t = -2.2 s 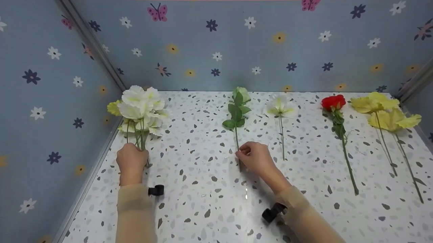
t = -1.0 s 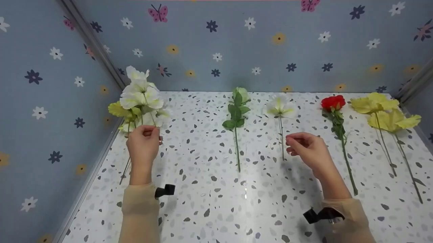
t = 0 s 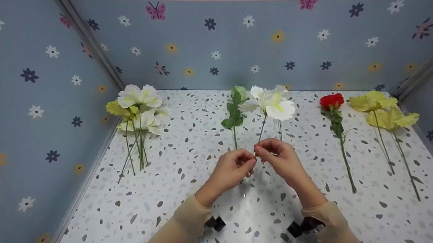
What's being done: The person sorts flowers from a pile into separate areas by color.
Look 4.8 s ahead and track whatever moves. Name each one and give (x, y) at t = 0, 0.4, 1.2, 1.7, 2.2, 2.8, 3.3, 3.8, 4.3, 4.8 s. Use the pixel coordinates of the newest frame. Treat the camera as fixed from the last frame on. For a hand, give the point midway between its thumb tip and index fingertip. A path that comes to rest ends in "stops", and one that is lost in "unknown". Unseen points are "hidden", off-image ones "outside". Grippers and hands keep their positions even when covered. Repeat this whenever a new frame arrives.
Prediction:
white flower: (269, 108) (277, 104) (284, 87) (304, 93) (294, 97) stops
white flower: (139, 100) (139, 100) (139, 100) (139, 100) (139, 100) (135, 97) (141, 66) (218, 78) (253, 96) (270, 90)
left hand: (251, 159) (253, 165) (236, 153) (178, 134) (134, 141) (137, 142) (155, 123) (224, 139) (247, 157) (255, 167)
right hand: (251, 145) (256, 141) (273, 129) (294, 121) (287, 122) (285, 123) (284, 121) (257, 141) (246, 147) (256, 141)

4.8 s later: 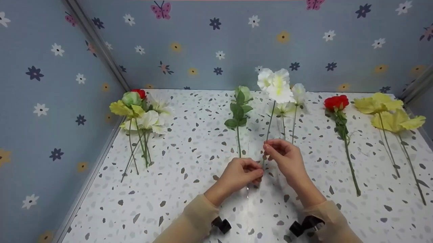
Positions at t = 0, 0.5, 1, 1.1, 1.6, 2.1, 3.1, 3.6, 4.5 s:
white flower: (276, 91) (280, 86) (273, 77) (278, 70) (280, 72) (279, 84) (274, 91) stops
pale green rose: (133, 103) (133, 103) (133, 103) (133, 103) (133, 103) (133, 103) (132, 100) (126, 71) (228, 76)
left hand: (258, 168) (259, 170) (253, 161) (244, 156) (164, 133) (134, 142) (138, 143) (145, 124) (230, 140)
right hand: (260, 142) (259, 142) (264, 134) (268, 128) (279, 115) (282, 122) (281, 129) (281, 129) (255, 134)

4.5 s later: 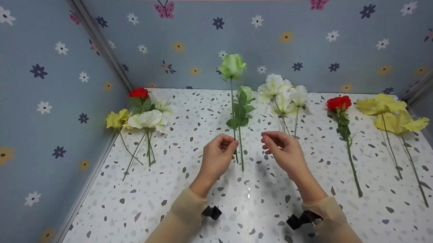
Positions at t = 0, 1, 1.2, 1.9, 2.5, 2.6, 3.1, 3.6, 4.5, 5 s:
pale green rose: (231, 76) (281, 88) (275, 86) (244, 82) (232, 105) stops
yellow flower: (118, 122) (118, 122) (118, 122) (118, 122) (118, 122) (118, 122) (112, 127) (109, 124) (171, 70) (246, 83)
left hand: (232, 139) (257, 163) (256, 162) (213, 138) (130, 132) (123, 135) (126, 150) (126, 146) (182, 118) (240, 141)
right hand: (258, 134) (259, 135) (256, 136) (244, 126) (239, 130) (240, 130) (241, 135) (240, 135) (260, 132) (256, 141)

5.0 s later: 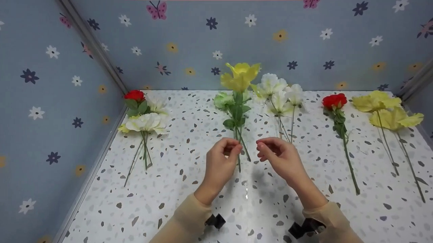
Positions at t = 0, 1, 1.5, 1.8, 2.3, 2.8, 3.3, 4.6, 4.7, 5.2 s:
yellow flower: (239, 84) (278, 86) (275, 81) (300, 67) (378, 79) (395, 106) stops
white flower: (145, 125) (145, 125) (145, 125) (145, 125) (145, 125) (145, 125) (145, 125) (200, 92) (215, 94) (232, 105)
left hand: (236, 142) (256, 161) (254, 156) (213, 137) (136, 139) (132, 151) (133, 153) (203, 129) (214, 133) (237, 145)
right hand: (253, 141) (265, 135) (262, 138) (298, 123) (363, 125) (388, 143) (399, 148) (275, 135) (260, 144) (237, 163)

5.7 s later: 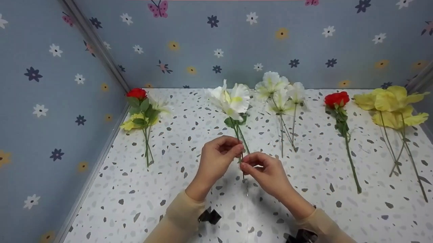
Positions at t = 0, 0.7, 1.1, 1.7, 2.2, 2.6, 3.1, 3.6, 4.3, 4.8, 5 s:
white flower: (231, 106) (241, 91) (313, 65) (305, 96) stops
red rose with leafy stem: (142, 113) (142, 113) (142, 113) (142, 113) (138, 115) (140, 112) (131, 83) (183, 65) (277, 101) (278, 97) (274, 96)
left hand: (238, 142) (228, 136) (167, 126) (141, 142) (141, 147) (140, 143) (142, 127) (197, 125) (253, 157) (256, 164) (256, 164)
right hand: (237, 161) (250, 149) (296, 121) (293, 134) (293, 135) (294, 134) (301, 127) (286, 123) (254, 139) stops

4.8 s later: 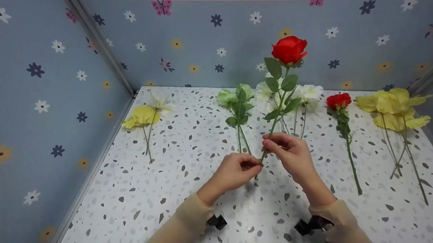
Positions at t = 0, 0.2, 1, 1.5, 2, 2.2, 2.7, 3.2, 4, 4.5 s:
red rose with leafy stem: (282, 97) (278, 96) (299, 83) (365, 92) (350, 120) stops
yellow flower: (142, 119) (142, 119) (142, 119) (142, 119) (142, 119) (142, 119) (142, 119) (145, 121) (142, 86) (217, 79)
left hand: (257, 164) (257, 164) (240, 152) (175, 127) (151, 132) (142, 137) (141, 142) (143, 149) (147, 124) (211, 128)
right hand: (259, 138) (258, 138) (290, 123) (350, 122) (338, 140) (338, 143) (339, 145) (338, 145) (339, 139) (295, 128)

